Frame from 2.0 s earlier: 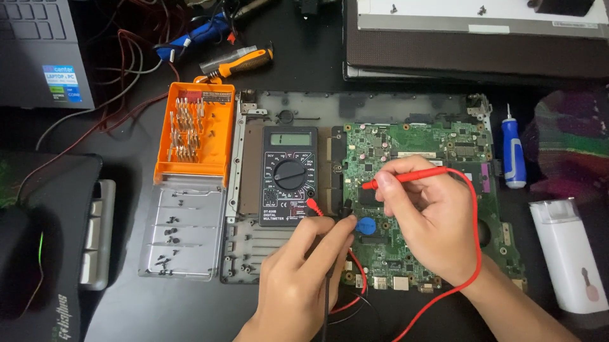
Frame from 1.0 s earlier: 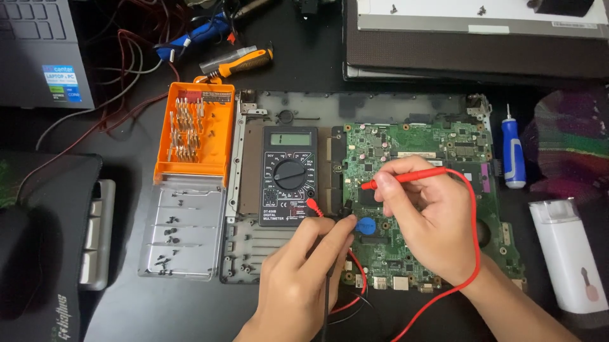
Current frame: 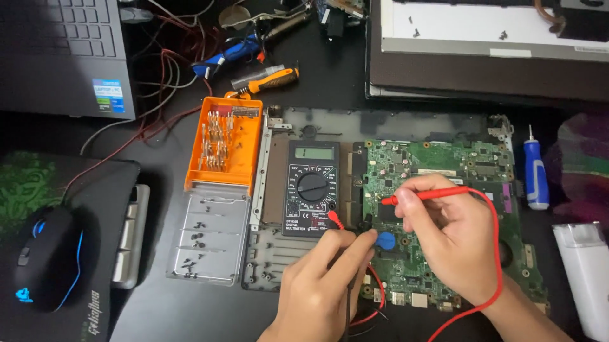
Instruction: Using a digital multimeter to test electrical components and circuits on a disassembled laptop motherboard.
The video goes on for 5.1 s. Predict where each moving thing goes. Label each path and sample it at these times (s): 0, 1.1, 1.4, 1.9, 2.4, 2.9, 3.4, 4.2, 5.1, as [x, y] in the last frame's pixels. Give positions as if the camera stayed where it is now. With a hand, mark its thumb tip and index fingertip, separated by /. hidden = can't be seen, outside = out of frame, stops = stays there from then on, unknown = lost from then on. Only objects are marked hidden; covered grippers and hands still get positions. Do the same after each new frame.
red multimeter probe: [425, 195] [425, 195] [425, 195] [430, 194] [491, 231] [533, 301] [522, 310] [512, 306] [514, 305]
black multimeter probe: [364, 230] [365, 230] [364, 229] [367, 230] [377, 239] [437, 278] [449, 284] [442, 283] [442, 283]
left hand: [367, 250]/[372, 234] [366, 249]/[373, 233] [366, 249]/[374, 233] [371, 254]/[377, 238] [374, 265]/[382, 252] [440, 297]/[441, 292] [459, 304]/[460, 297] [452, 306]/[454, 297] [451, 304]/[454, 299]
right hand: [407, 194]/[398, 203] [406, 194]/[397, 209] [407, 195]/[398, 203] [412, 193]/[404, 199] [456, 219]/[452, 222] [507, 279]/[501, 276] [494, 286]/[484, 286] [487, 283]/[480, 281] [486, 282]/[481, 281]

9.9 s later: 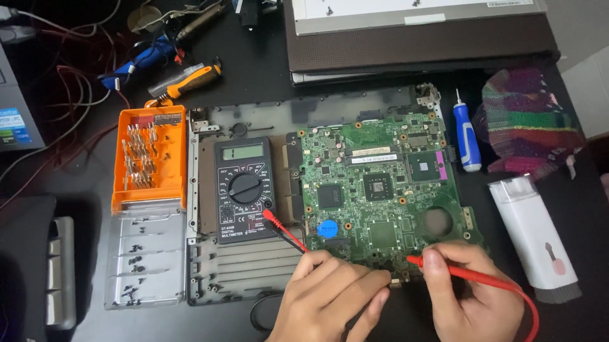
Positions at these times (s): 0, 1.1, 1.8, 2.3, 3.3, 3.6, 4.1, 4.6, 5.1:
red multimeter probe: [457, 272] [457, 272] [456, 272] [456, 272] [469, 277] [465, 276] stops
black multimeter probe: [376, 268] [376, 268] [375, 268] [375, 268] [387, 278] stops
left hand: [383, 287]/[388, 281] [384, 288]/[388, 282] [384, 287]/[390, 281] [383, 288]/[388, 281] [391, 296]/[396, 293] stops

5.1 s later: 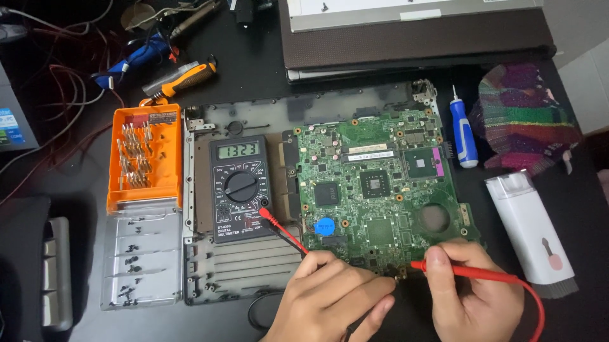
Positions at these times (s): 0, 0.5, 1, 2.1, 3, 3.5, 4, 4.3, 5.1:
red multimeter probe: [462, 271] [461, 271] [462, 271] [462, 270] [429, 243] stops
black multimeter probe: [383, 275] [383, 274] [384, 273] [383, 273] [364, 229] stops
left hand: [388, 293]/[393, 290] [388, 293]/[393, 290] [389, 292]/[393, 288] [388, 292]/[392, 287] [367, 249]/[373, 238] stops
right hand: [437, 251]/[429, 258] [436, 251]/[430, 256] [436, 252]/[430, 259] [436, 252]/[430, 256] [402, 226]/[404, 223] stops

